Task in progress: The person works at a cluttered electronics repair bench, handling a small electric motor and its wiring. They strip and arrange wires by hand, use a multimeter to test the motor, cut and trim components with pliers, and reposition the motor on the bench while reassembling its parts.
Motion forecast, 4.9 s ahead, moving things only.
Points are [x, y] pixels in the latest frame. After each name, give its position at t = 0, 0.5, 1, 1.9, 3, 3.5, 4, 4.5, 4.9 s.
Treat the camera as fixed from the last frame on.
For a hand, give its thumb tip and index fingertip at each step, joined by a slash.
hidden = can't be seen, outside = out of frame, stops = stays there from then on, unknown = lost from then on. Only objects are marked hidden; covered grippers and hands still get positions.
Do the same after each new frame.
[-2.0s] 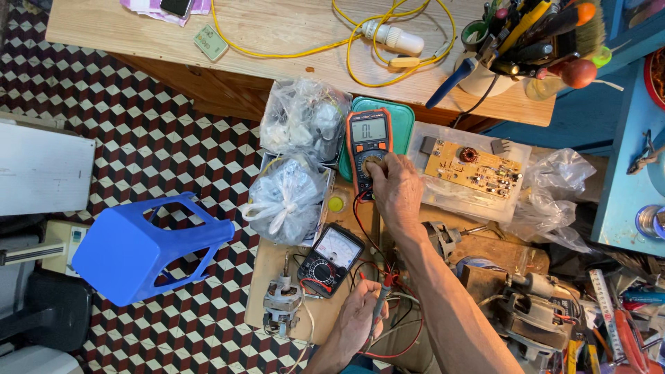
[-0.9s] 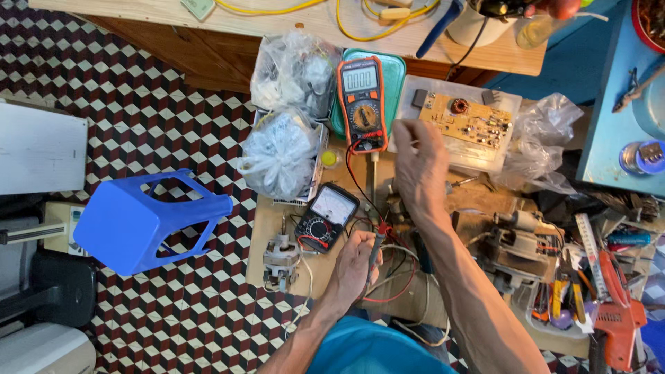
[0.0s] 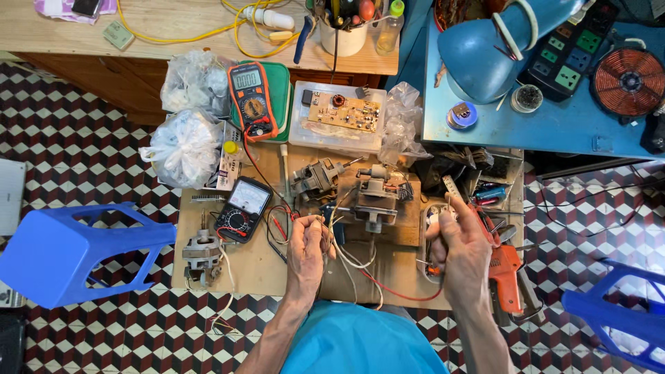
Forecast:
red multimeter probe: [441, 255] [409, 159] [438, 174] [451, 166] [430, 195] hidden hidden hidden hidden
black multimeter probe: [325, 239] hidden hidden hidden [447, 200] [438, 201] [427, 196] stops
left hand: [314, 222]/[324, 222] [358, 233]/[364, 233] [420, 197]/[417, 178] [421, 199]/[419, 196] [423, 203]/[422, 200] [399, 200]/[400, 194] [387, 193]/[387, 188] stops
right hand: [447, 212]/[444, 192] [395, 169]/[402, 163] [422, 176]/[418, 177] [433, 165]/[430, 167] [437, 185]/[423, 184] [429, 185]/[416, 180] [422, 179]/[413, 176] stops

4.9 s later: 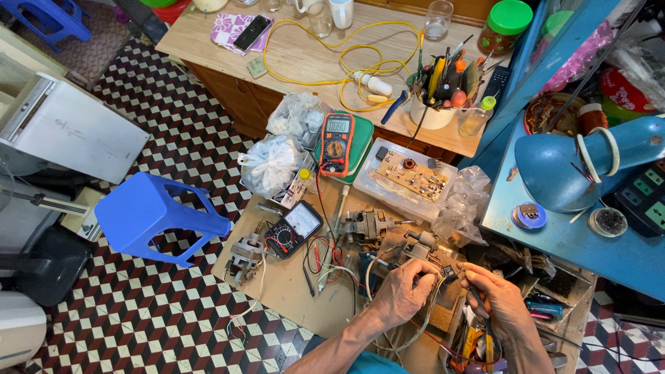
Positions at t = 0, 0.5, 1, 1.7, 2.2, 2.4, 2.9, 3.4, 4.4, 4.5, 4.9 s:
black multimeter probe: [475, 294] [473, 295] [474, 296] [476, 296] [477, 298] [477, 297] [477, 296] [478, 300] [476, 300] [477, 301] [486, 320]
small black motor capacitor: [447, 272] [447, 273] [447, 273] [448, 273] [449, 274] [449, 275] [449, 273] [450, 278] [450, 279] [450, 279] [451, 285]
left hand: [432, 277]/[434, 274] [432, 278]/[434, 275] [432, 278]/[435, 276] [432, 279]/[436, 278] [433, 281]/[435, 279] [434, 281]/[435, 279] [433, 281]/[435, 279] [431, 287]/[435, 286] [435, 283]/[440, 281] [432, 285]/[437, 283] [394, 305]/[396, 282]
right hand: [473, 274]/[464, 265] [472, 276]/[462, 268] [472, 276]/[461, 267] [475, 276]/[464, 267] [475, 278]/[466, 268] [476, 277]/[466, 268] [475, 276]/[466, 267] [477, 281]/[465, 270] [476, 279]/[465, 269] [476, 280]/[465, 270] [490, 299]/[482, 280]

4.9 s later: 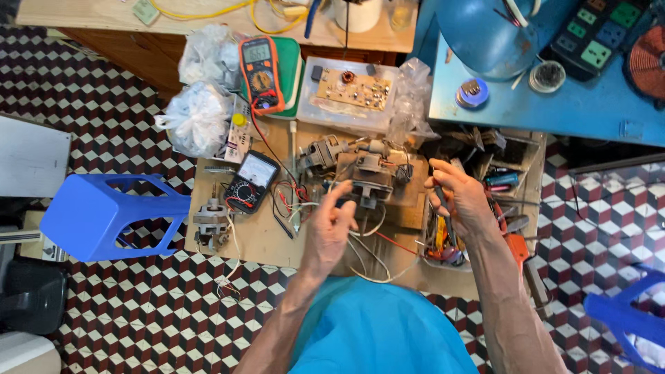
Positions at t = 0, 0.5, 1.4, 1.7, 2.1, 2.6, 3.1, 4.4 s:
red-handled scissors: [498, 216] [498, 216] [498, 216] [498, 216] [498, 216] [490, 213] [482, 210] [397, 208]
red multimeter probe: hidden [287, 211] [285, 195] [285, 195] [285, 195] hidden hidden hidden
left hand: [351, 207]/[348, 187] [278, 211]/[278, 203] [384, 168]/[386, 158] [388, 165]/[388, 161] [383, 165]/[384, 161] [384, 171]/[387, 166] [386, 168]/[384, 165] [380, 163]/[378, 160]
right hand: [440, 175]/[431, 162] [445, 198]/[455, 184] [398, 171]/[400, 166] [401, 168]/[398, 164] [401, 170]/[399, 167] [489, 195]/[485, 191] [486, 217]/[505, 203] [384, 215]/[396, 228]

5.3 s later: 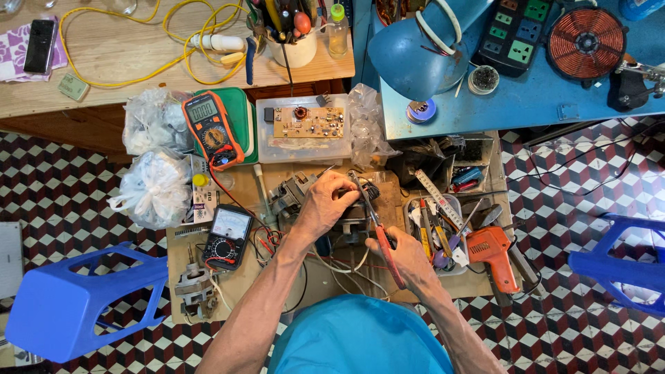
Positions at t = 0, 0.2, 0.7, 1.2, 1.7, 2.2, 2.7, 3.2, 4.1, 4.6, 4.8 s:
red-handled scissors: [379, 231] [379, 231] [429, 241] [441, 229] [445, 226] [445, 226] [445, 226] [445, 226] [444, 229] [419, 235] [394, 230]
right hand: [368, 242]/[381, 244] [369, 242]/[382, 247] [414, 242]/[433, 255] [437, 238]/[463, 232] [354, 193]/[356, 185] [367, 184]/[363, 188] [365, 188]/[365, 184] [364, 189]/[363, 186] [438, 246]/[459, 244] [404, 256]/[414, 253] [380, 246]/[408, 240]

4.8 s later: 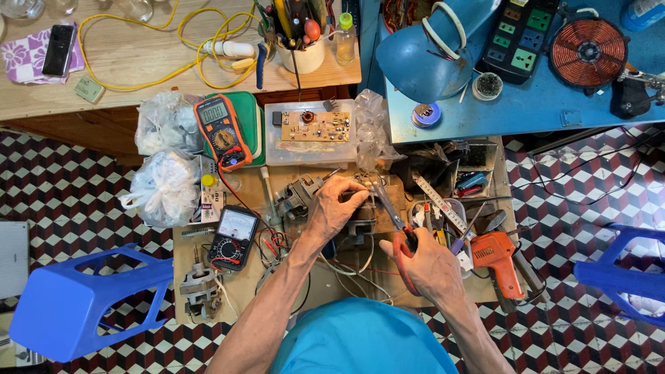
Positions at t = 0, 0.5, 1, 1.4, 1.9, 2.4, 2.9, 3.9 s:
red-handled scissors: [400, 231] [386, 219] [381, 222] [383, 222] [408, 238] [404, 241] [403, 246] [415, 237]
right hand: [386, 247]/[413, 242] [373, 235]/[400, 221] [371, 234]/[400, 227] [375, 234]/[401, 234] [393, 247]/[400, 255] [389, 250]/[395, 257] [394, 256]/[400, 269] [406, 255]/[426, 264]

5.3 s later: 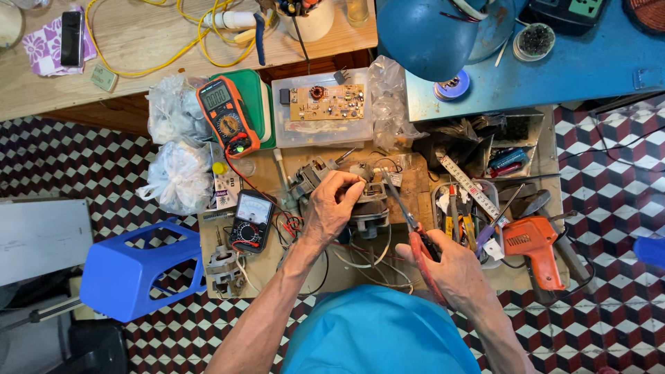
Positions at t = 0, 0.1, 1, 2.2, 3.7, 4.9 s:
red-handled scissors: [414, 231] [423, 228] [422, 218] [426, 189] [397, 223] [460, 228]
electric motor with wire leads: [367, 209] [367, 209] [365, 200] [354, 199] [356, 207] [357, 210]
left hand: [359, 186]/[358, 183] [358, 186]/[357, 184] [347, 187]/[344, 185] [367, 181]/[369, 172] [365, 184]/[364, 180] [365, 185]/[367, 179]
right hand: [402, 251]/[420, 251] [410, 242]/[424, 248] [412, 231]/[427, 237] [403, 210]/[415, 204] [380, 240]/[412, 244] [455, 242]/[481, 242]

